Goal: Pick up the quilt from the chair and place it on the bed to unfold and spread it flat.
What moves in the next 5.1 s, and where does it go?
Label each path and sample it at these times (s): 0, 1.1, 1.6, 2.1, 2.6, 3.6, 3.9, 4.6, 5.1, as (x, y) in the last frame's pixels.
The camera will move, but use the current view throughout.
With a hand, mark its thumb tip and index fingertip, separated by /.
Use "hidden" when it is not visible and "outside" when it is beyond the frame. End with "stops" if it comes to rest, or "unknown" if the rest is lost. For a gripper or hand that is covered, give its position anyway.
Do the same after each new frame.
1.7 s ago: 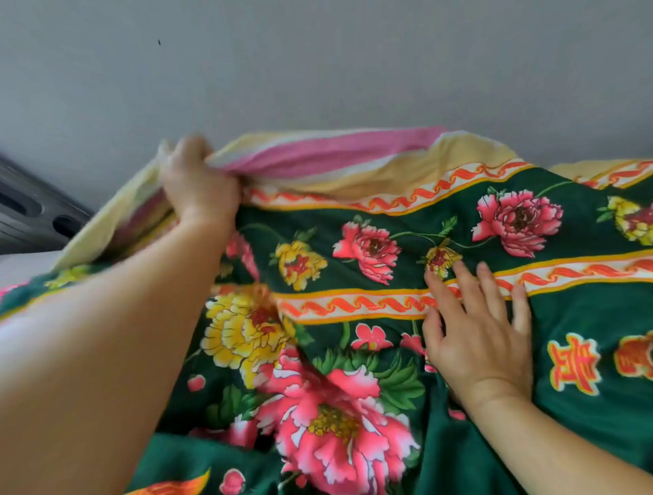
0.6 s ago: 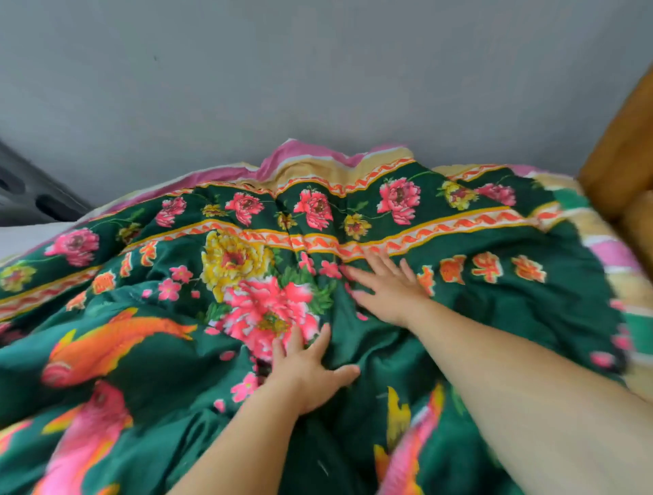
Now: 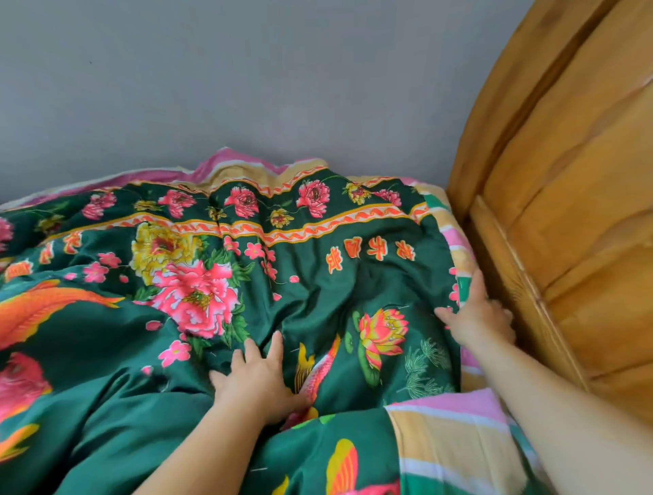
green quilt with fish and flower print: (245, 352) (304, 280) (310, 267) (288, 293) (232, 348) outside outside hidden hidden
left hand: (312, 395)/(277, 326) (360, 274)/(336, 231) (359, 274)/(340, 227) (339, 285)/(339, 236) (244, 383)/(265, 316) outside unknown
right hand: (434, 310)/(477, 270) (389, 209)/(396, 176) (420, 160)/(416, 151) (332, 260)/(339, 233) (304, 405)/(272, 354) outside outside unknown

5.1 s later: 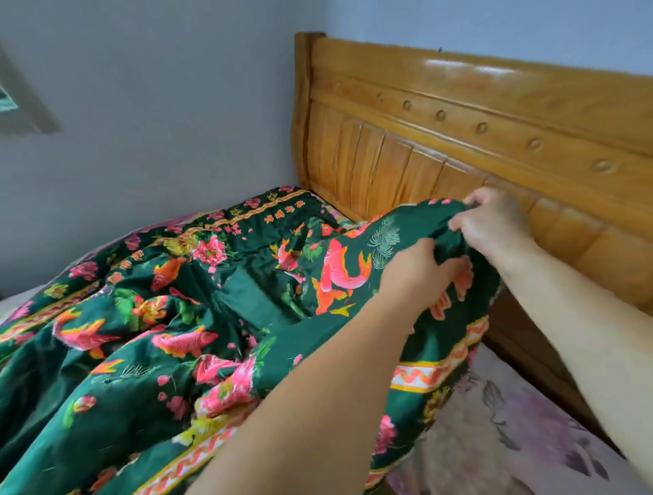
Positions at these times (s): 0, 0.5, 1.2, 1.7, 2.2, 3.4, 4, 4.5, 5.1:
green quilt with fish and flower print: (230, 327) (244, 348) (222, 364) (191, 372) (158, 429) (324, 341) (326, 352) (338, 361) (341, 370)
left hand: (463, 256)/(444, 258) (314, 337)/(307, 324) (266, 442)/(267, 418) (281, 458)/(270, 400) (324, 398)/(322, 404) (342, 383)/(332, 348) stops
right hand: (450, 220)/(455, 207) (406, 326)/(404, 315) (323, 489)/(324, 463) (343, 362)/(342, 360) (475, 344)/(447, 332) (387, 398)/(398, 359) (396, 398)/(398, 358) (398, 396)/(398, 358) (413, 436)/(411, 395)

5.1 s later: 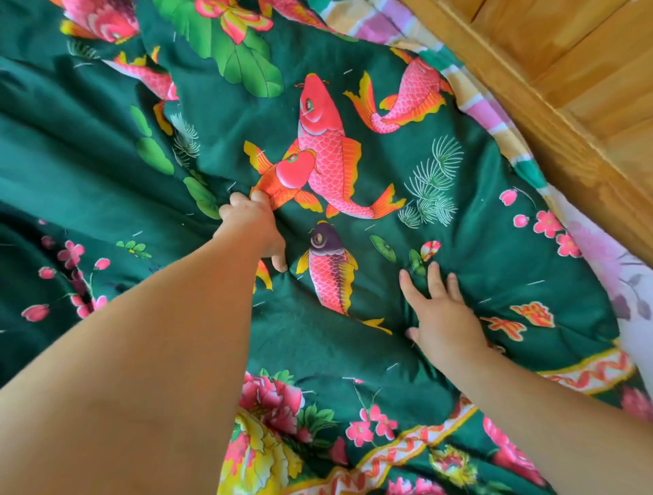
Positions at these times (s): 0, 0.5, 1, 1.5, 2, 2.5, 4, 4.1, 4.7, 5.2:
green quilt with fish and flower print: (281, 245) (244, 297) (363, 344) (410, 385) (553, 423) (482, 357) outside outside outside outside
left hand: (285, 271)/(252, 209) (394, 352)/(350, 319) (607, 385)/(538, 374) (602, 397)/(606, 415) outside (646, 401)/(609, 346) outside outside outside outside
right hand: (405, 321)/(400, 263) (413, 336)/(398, 279) (617, 377)/(606, 355) outside/(626, 334) outside outside outside outside unknown

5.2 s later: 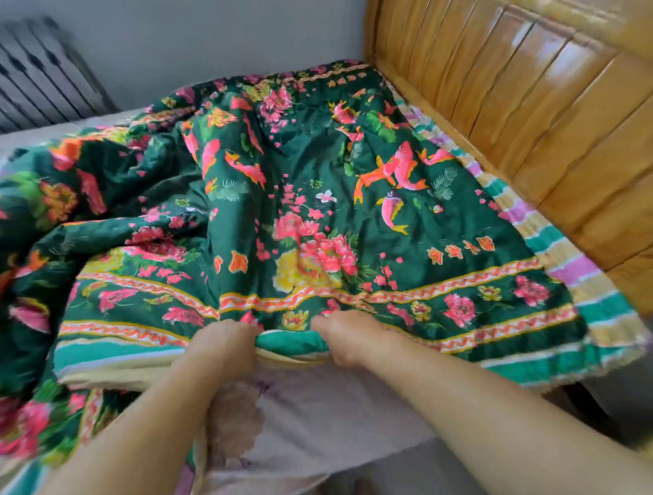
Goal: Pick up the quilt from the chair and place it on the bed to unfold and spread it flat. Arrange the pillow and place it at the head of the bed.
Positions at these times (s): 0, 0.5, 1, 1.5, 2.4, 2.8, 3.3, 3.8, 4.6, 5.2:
green quilt with fish and flower print: (281, 214) (279, 229) (278, 238) (259, 253) (103, 291) stops
left hand: (249, 350)/(258, 335) (261, 385)/(263, 374) (257, 421)/(258, 401) (245, 427)/(260, 378) outside outside outside outside outside outside
right hand: (335, 341)/(319, 326) (384, 357)/(372, 349) (415, 386)/(407, 393) (381, 409)/(371, 394) (59, 451)/(75, 433) outside outside outside outside outside

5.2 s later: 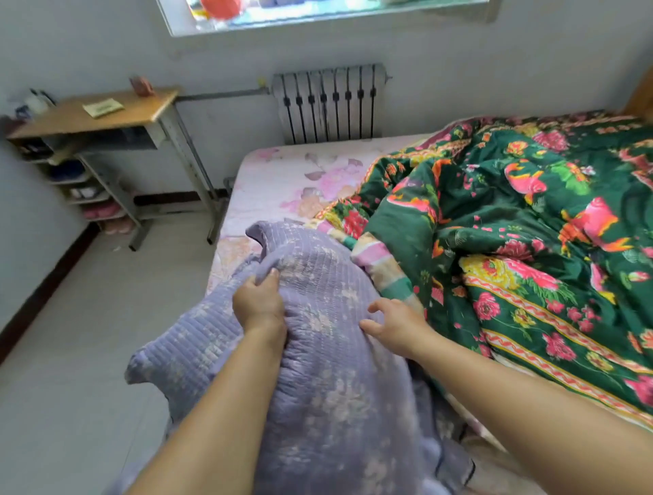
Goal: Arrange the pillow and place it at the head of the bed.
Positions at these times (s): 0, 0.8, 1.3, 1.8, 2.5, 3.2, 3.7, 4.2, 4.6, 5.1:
purple floral ruffled pillow: (326, 367) (337, 267) (533, 231) (479, 250) stops
purple floral ruffled pillow: (184, 352) (184, 352) (184, 352) (184, 352) (184, 352) (275, 394) (277, 349) (487, 174) (523, 243) (523, 243)
left hand: (272, 269)/(272, 276) (414, 108)/(408, 126) outside (568, 178)/(556, 175) (290, 321)/(280, 322) (268, 388)/(247, 422) unknown
right hand: (359, 320)/(369, 308) (449, 244)/(415, 270) outside (651, 226)/(652, 228) (345, 311)/(346, 313) (307, 356)/(311, 348) (248, 308)/(269, 308) (611, 113)/(634, 132) (644, 211)/(647, 207) (438, 272)/(434, 268)

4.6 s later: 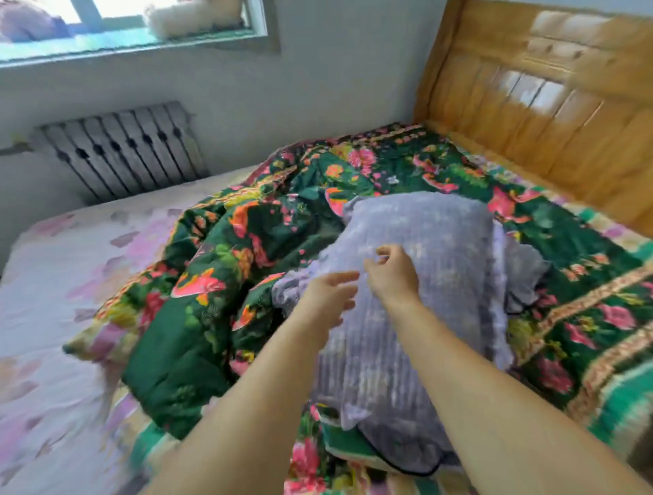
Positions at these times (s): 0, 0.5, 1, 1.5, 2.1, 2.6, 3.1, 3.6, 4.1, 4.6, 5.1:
green quilt with fish and flower print: (306, 235) (306, 235) (306, 235) (306, 235) (306, 235) (306, 235) (306, 235) (306, 235) (306, 235) (306, 235) (238, 195)
left hand: (353, 288)/(361, 275) (70, 482)/(78, 469) outside unknown
right hand: (368, 260)/(376, 251) (162, 405)/(167, 394) outside outside outside outside outside outside (42, 290)/(53, 294) (116, 218)/(131, 219) (180, 221)/(216, 213)

